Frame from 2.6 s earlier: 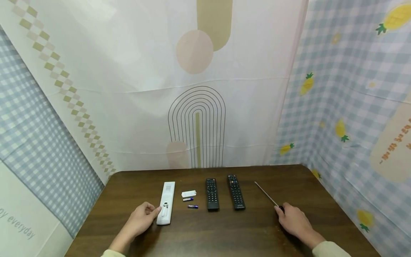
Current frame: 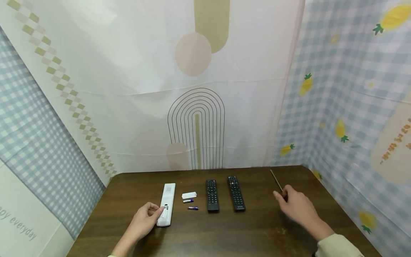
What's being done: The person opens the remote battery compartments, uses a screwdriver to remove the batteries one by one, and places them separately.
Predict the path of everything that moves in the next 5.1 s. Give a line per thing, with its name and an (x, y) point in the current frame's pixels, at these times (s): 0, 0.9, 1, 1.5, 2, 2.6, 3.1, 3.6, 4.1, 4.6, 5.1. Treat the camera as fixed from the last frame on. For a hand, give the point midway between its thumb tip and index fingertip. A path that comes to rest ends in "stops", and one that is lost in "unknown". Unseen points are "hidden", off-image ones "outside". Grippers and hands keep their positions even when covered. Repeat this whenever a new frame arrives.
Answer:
shorter black remote control: (212, 196) (212, 196) (212, 196) (212, 196) (212, 196) (213, 194) (213, 193) (212, 192) (205, 189) (197, 187) (191, 190)
left hand: (164, 208) (165, 206) (169, 206) (201, 200) (211, 192) (215, 190) (215, 192) (213, 188) (206, 190) (201, 186) (196, 185)
right hand: (279, 196) (262, 217) (262, 218) (259, 218) (256, 219) (253, 220) (253, 221) (251, 221) stops

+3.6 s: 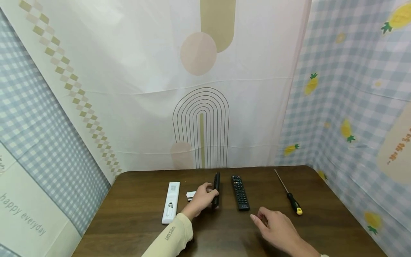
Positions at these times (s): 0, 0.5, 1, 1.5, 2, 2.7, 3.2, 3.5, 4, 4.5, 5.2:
shorter black remote control: (216, 191) (209, 188) (202, 186) (195, 189) (194, 190) (199, 191) (203, 191) (204, 193) (205, 195) (206, 195) (206, 200)
black battery cover: hidden hidden (200, 200) (196, 202) (200, 202) (207, 201) (209, 202) (210, 204) (208, 206) hidden hidden
left hand: (217, 188) (210, 189) (205, 185) (200, 184) (196, 184) (203, 183) (209, 183) (211, 185) (214, 189) (216, 194) (217, 197)
right hand: (256, 220) (253, 219) (254, 219) (253, 220) (249, 221) (222, 212) (212, 202) (212, 204) (212, 206) stops

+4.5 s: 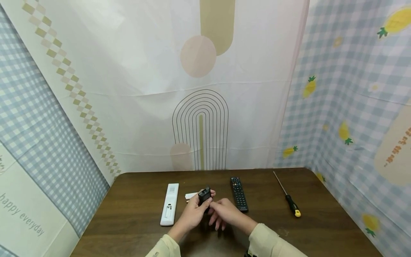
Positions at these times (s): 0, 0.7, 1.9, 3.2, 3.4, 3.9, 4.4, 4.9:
shorter black remote control: (205, 196) (206, 201) (194, 199) (201, 203) (201, 203) (197, 203) (191, 202) (192, 202)
black battery cover: hidden hidden (224, 204) (234, 201) (233, 199) (223, 204) (215, 204) (215, 200)
blue and white battery: hidden hidden (198, 208) (206, 213) (206, 213) (202, 213) (195, 212) (196, 212)
blue and white battery: hidden hidden (201, 206) (209, 211) (209, 211) (204, 212) (198, 211) (198, 211)
left hand: (215, 195) (216, 198) (200, 190) (203, 194) (203, 193) (200, 194) (193, 192) (194, 194)
right hand: (209, 208) (210, 209) (227, 205) (235, 205) (233, 206) (223, 211) (218, 210) (217, 207)

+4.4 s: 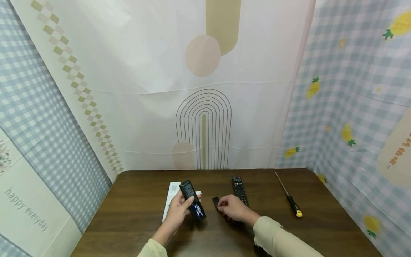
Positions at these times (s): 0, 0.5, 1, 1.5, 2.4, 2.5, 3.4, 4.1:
shorter black remote control: (193, 201) (194, 201) (192, 200) (189, 199) (182, 200) stops
blue and white battery: (197, 211) (198, 211) (196, 209) (192, 210) (187, 210) stops
blue and white battery: (200, 209) (200, 209) (199, 208) (195, 208) (190, 209) stops
left hand: (195, 191) (196, 192) (195, 191) (191, 192) (185, 192) stops
right hand: (220, 209) (219, 206) (218, 204) (220, 205) (261, 209) (267, 205) (290, 199) (292, 199)

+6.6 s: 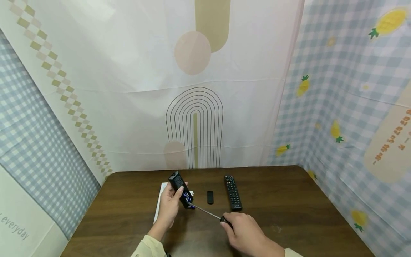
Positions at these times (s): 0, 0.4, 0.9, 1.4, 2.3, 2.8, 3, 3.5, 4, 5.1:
left hand: (183, 182) (178, 181) (174, 181) (173, 184) (178, 184) (176, 184) (176, 184) (174, 185) (176, 183) (183, 183)

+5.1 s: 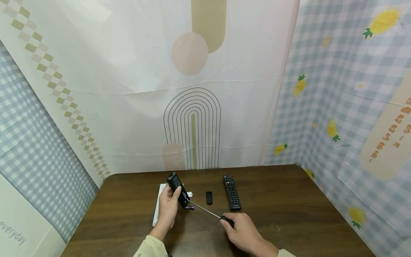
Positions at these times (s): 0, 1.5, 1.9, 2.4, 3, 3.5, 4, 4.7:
screwdriver with black and yellow handle: (215, 215) (218, 211) (218, 211) (220, 209) (224, 207) (229, 207) stops
shorter black remote control: (179, 190) (179, 192) (179, 192) (180, 191) (187, 191) (197, 193) (201, 196) (201, 197)
blue and white battery: (186, 196) (195, 216) stops
left hand: (181, 183) (179, 184) (179, 184) (180, 184) (187, 184) (198, 187) stops
right hand: (221, 220) (222, 215) (224, 215) (225, 214) (230, 212) (234, 211) stops

